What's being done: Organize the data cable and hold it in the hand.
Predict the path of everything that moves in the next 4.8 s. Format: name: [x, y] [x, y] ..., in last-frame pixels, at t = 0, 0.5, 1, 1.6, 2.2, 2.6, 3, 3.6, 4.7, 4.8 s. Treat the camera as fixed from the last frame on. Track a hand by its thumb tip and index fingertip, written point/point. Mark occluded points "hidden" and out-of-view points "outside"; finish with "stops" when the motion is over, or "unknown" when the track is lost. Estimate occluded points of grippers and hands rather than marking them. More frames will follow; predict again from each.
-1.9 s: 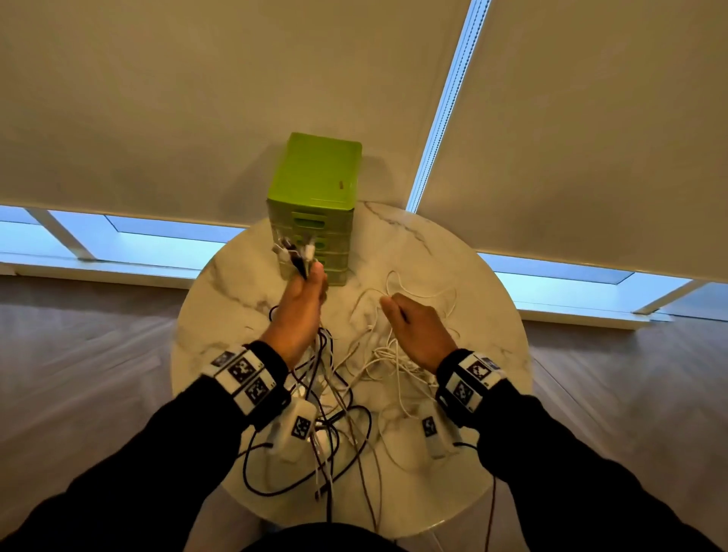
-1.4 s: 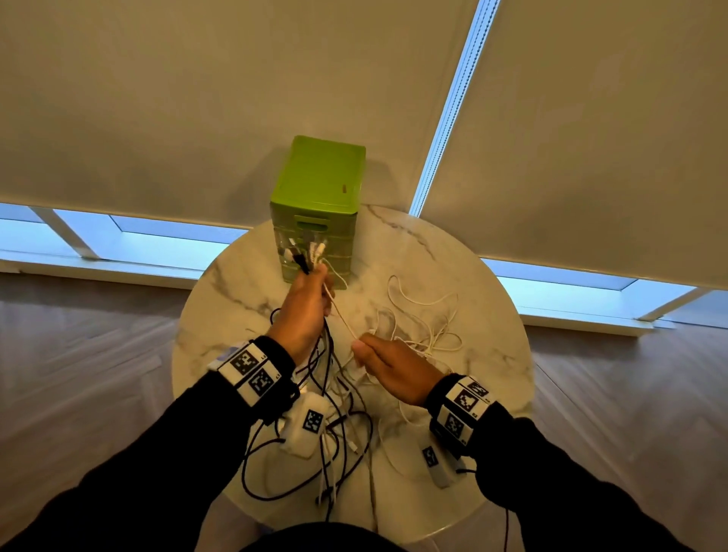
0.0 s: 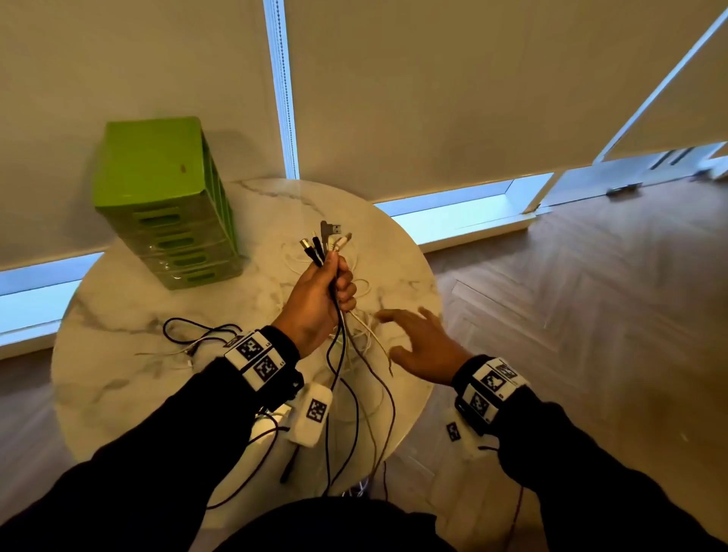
bundle of black and white data cables: [340, 324] [333, 322] [344, 325] [328, 279] [306, 332] [309, 341] [296, 342] [264, 352] [174, 343] [161, 342]
white data cable: [370, 332] [405, 290] hidden hidden hidden hidden hidden hidden hidden hidden
white data cable: hidden hidden hidden hidden hidden [363, 335] [391, 251] [266, 319] [269, 349] [266, 332]
left hand: [332, 253]/[344, 269] [318, 252]/[336, 270] [356, 252]/[338, 273] [274, 214]/[276, 243] [291, 249]/[281, 257] [295, 272]/[292, 271] [280, 282]/[273, 290] [226, 270]/[241, 283] [55, 240]/[84, 262] [68, 240]/[71, 267]
right hand: [388, 349]/[376, 316] [410, 294]/[405, 308] [347, 353]/[344, 296] [399, 309]/[413, 310] [343, 353]/[344, 383] [360, 341]/[372, 346] [385, 261]/[390, 263] [275, 329]/[281, 336] [308, 365]/[323, 385] [323, 352]/[330, 366]

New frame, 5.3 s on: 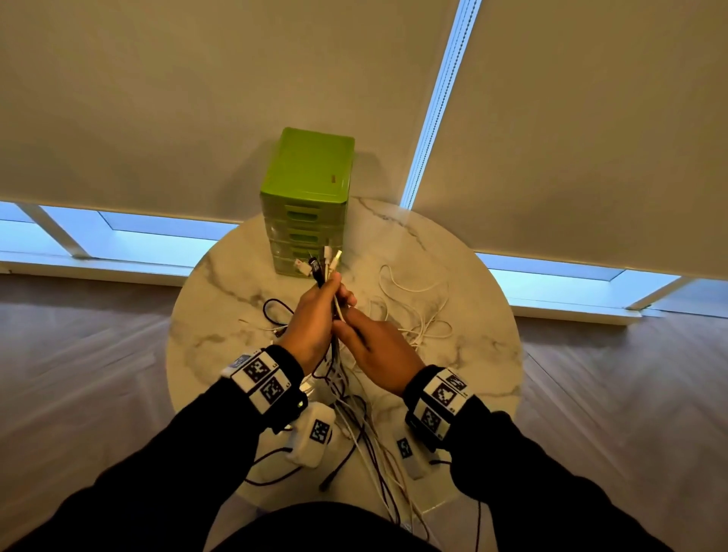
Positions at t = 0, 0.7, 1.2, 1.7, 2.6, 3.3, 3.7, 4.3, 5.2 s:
bundle of black and white data cables: [336, 364] [313, 320] [346, 334] [390, 328] [510, 387] [479, 371] [465, 365] [486, 359] [540, 369]
white data cable: [340, 313] [381, 294] [356, 286] [448, 316] [528, 424] [525, 368] [493, 403] hidden hidden
left hand: [335, 273]/[343, 298] [298, 223]/[304, 249] [341, 240]/[357, 257] [394, 240]/[401, 251] [531, 306]/[533, 326] [493, 293]/[499, 317] [476, 288]/[481, 310] [515, 299]/[507, 325] [569, 356]/[527, 313]
right hand: [338, 324]/[331, 323] [408, 305]/[419, 329] [354, 305]/[359, 317] [464, 340]/[471, 343] [539, 452]/[531, 425] [546, 382]/[536, 387] [566, 423]/[560, 438] [441, 398]/[450, 413] [531, 376]/[527, 395]

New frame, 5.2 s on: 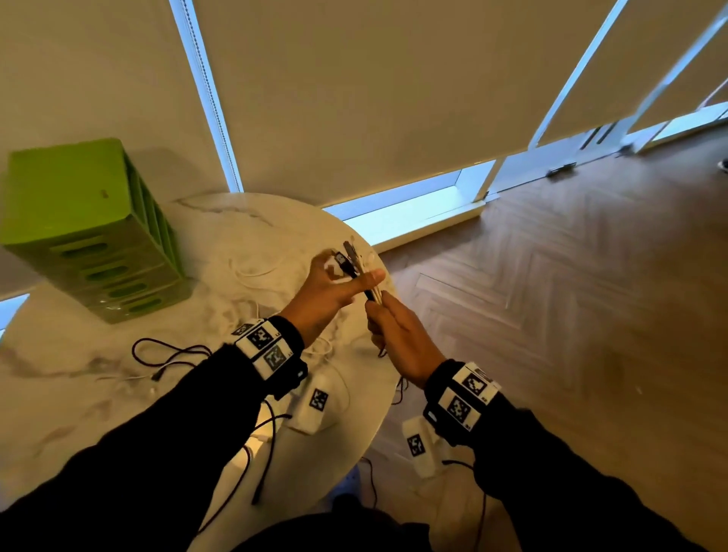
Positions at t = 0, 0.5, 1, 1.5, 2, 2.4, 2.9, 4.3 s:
bundle of black and white data cables: [372, 293] [384, 289] [383, 292] [326, 291] [237, 329] [214, 359] [223, 350] [211, 346]
white data cable: hidden hidden hidden hidden hidden [287, 340] [269, 320] [221, 302]
left hand: [383, 271]/[350, 248] [391, 287]/[397, 270] [388, 247]/[397, 280] [307, 246]/[296, 255] [208, 248]/[190, 257] [189, 288]/[174, 299] [214, 285]/[200, 301] [187, 272]/[194, 295]
right hand: [367, 302]/[369, 320] [376, 306]/[375, 319] [370, 307]/[370, 316] [366, 321]/[381, 320] [267, 425]/[258, 380] [290, 337]/[296, 339] [275, 315]/[279, 317] [224, 314]/[239, 315]

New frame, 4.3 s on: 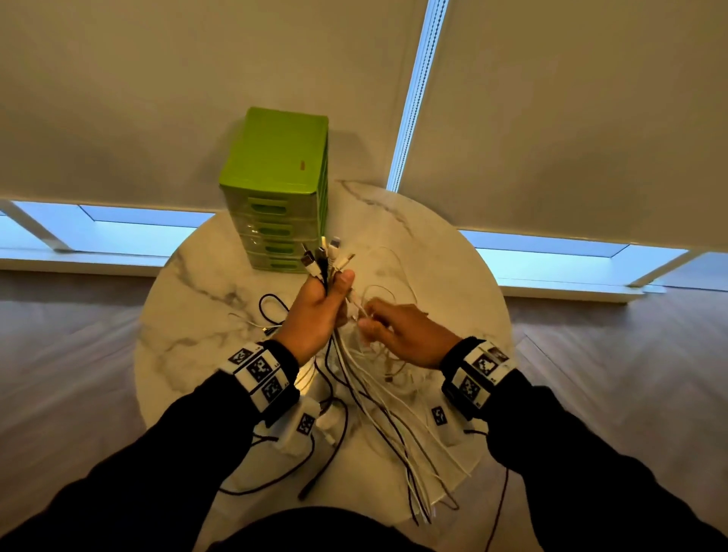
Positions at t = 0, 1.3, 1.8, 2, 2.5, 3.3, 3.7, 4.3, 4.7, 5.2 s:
bundle of black and white data cables: [339, 351] [333, 373] [290, 328] [280, 325] [320, 360] [252, 311] [289, 375] [267, 352] [265, 354] [380, 350]
white data cable: [362, 310] [332, 327] [349, 320] [357, 293] [323, 306] [337, 302] [336, 265] [332, 334] [347, 309] [392, 320]
left hand: [348, 271]/[345, 295] [316, 271]/[336, 298] [240, 215]/[258, 249] [256, 228]/[257, 256] [311, 258]/[327, 283] [191, 197]/[211, 227] [309, 264]/[324, 290] [242, 234]/[259, 260] [244, 240]/[255, 245] [394, 243]/[395, 273]
right hand: [359, 322]/[368, 325] [337, 333]/[340, 365] [384, 336]/[393, 361] [397, 308]/[403, 334] [316, 320]/[325, 341] [403, 331]/[414, 357] [341, 289]/[347, 316] [349, 352]/[364, 370] [382, 330]/[384, 305] [391, 329]/[393, 334]

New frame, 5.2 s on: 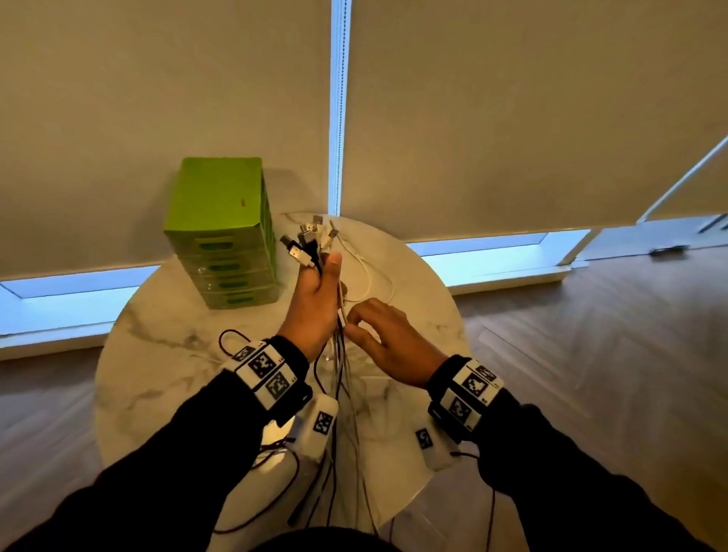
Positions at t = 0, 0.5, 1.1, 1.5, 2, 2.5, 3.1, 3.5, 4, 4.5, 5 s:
bundle of black and white data cables: [339, 347] [388, 339] [385, 348] [396, 338] [412, 315] [459, 328] [547, 327] [591, 325] [469, 337] [368, 312] [328, 330]
white data cable: [345, 319] [453, 334] [459, 308] [422, 355] hidden hidden hidden hidden hidden hidden hidden
left hand: [333, 251]/[340, 278] [392, 258]/[402, 275] [384, 269]/[399, 289] [397, 269]/[415, 298] [438, 296]/[431, 261] [489, 302]/[464, 259] [524, 396]/[524, 329] [570, 422]/[547, 413] [479, 293]/[493, 319] [353, 274]/[345, 267] [316, 266]/[309, 255]
right hand: [346, 326]/[349, 331] [484, 345]/[485, 349] [474, 332]/[471, 351] [417, 364]/[421, 325] [407, 329]/[424, 338] [448, 336]/[455, 352] [530, 339]/[545, 350] [589, 306]/[608, 320] [455, 362]/[456, 355] [413, 337]/[428, 348] [338, 390]/[334, 388]

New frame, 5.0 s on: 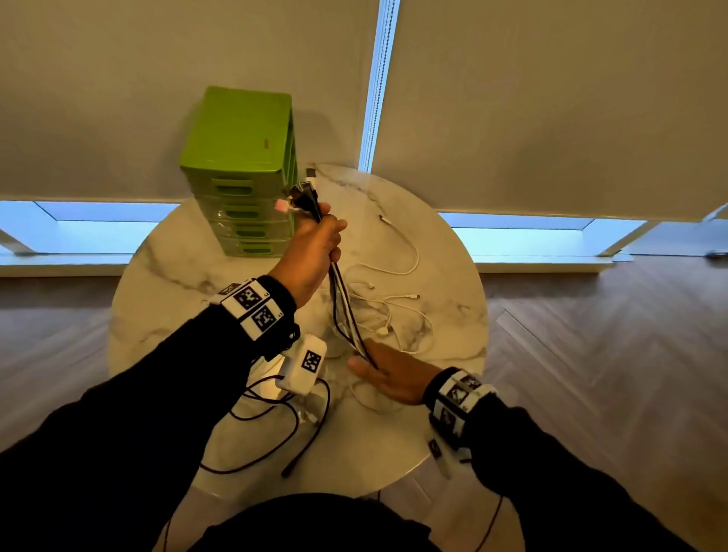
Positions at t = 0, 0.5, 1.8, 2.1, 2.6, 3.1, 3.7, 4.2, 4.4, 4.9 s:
bundle of black and white data cables: [340, 296] [354, 283] [309, 320] [276, 311] [262, 324] [241, 293] [262, 324] [263, 295] [305, 305] [432, 343]
white data cable: [404, 272] [404, 272] [324, 296] [310, 319] [271, 232] [265, 305] [285, 234] [306, 262] [368, 267] [511, 302]
left hand: [335, 225]/[328, 212] [353, 229]/[353, 219] [301, 259]/[316, 281] [230, 227]/[241, 257] [228, 219]/[257, 250] [179, 198]/[192, 220] [255, 218]/[267, 253] [238, 206]/[244, 219] [304, 214]/[300, 232] [476, 256]/[473, 281]
right hand: [343, 360]/[340, 355] [400, 258]/[411, 247] [312, 312]/[318, 339] [325, 331]/[334, 364] [284, 231]/[288, 262] [281, 327]/[307, 359] [299, 239]/[315, 265] [346, 297]/[355, 318] [402, 303]/[402, 309] [531, 311]/[512, 314]

